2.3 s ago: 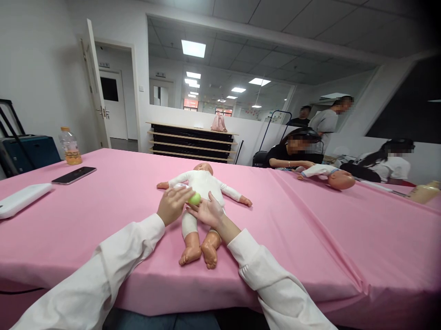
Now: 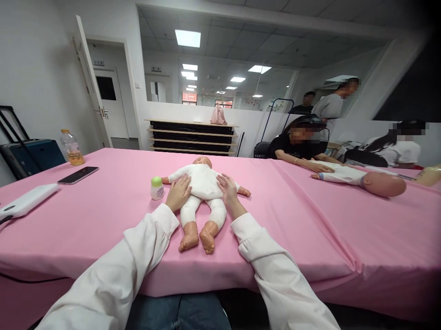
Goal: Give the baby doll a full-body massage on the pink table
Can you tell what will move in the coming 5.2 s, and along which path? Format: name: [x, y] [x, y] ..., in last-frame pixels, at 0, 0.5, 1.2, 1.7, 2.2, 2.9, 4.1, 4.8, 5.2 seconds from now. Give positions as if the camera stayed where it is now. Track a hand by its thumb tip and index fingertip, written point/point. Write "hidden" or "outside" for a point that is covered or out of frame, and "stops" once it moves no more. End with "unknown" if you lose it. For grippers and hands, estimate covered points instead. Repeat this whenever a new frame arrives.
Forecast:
left hand: [191, 187]/[193, 178] [192, 185]/[193, 187] [200, 182]/[202, 179] [201, 183]/[205, 176] [200, 183]/[202, 184] [199, 183]/[198, 183] [207, 171]/[211, 168] [201, 174]/[202, 171] [201, 175]/[202, 174]
right hand: [224, 176]/[220, 173] [213, 184]/[209, 183] [206, 180]/[206, 178] [203, 182]/[200, 177] [207, 182]/[204, 179] [209, 182]/[209, 179] unknown

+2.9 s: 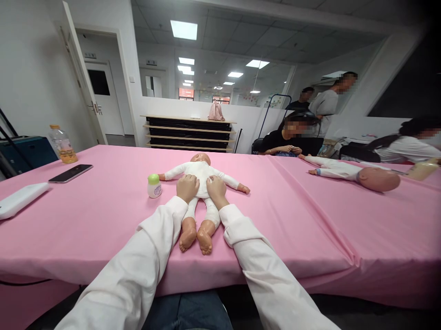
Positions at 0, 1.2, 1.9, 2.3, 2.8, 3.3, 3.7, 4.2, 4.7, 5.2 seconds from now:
left hand: [198, 180]/[196, 180] [205, 168]/[209, 165] [199, 171]/[200, 168] [200, 172]/[200, 171] [199, 174]/[200, 169] [203, 183]/[206, 178] [204, 186]/[205, 181] [202, 185]/[202, 185] [197, 182]/[195, 178] [194, 172]/[192, 166]

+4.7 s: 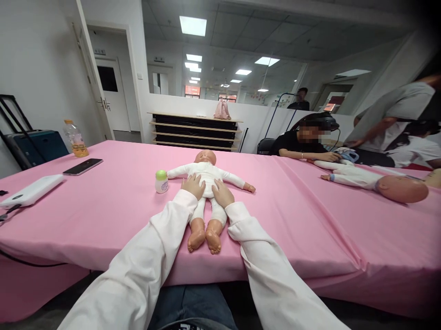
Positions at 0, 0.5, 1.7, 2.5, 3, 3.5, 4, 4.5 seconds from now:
left hand: [203, 180]/[201, 176] [200, 170]/[199, 164] [187, 175]/[185, 167] [202, 209]/[205, 211] [201, 205]/[201, 215] [203, 212]/[205, 215] [203, 211]/[203, 213] [203, 210]/[207, 209]
right hand: [214, 185]/[214, 179] [216, 175]/[217, 171] [232, 179]/[232, 174] [210, 212]/[204, 214] [211, 210]/[205, 213] [213, 206]/[204, 211] [211, 206]/[205, 210] [212, 207]/[203, 206]

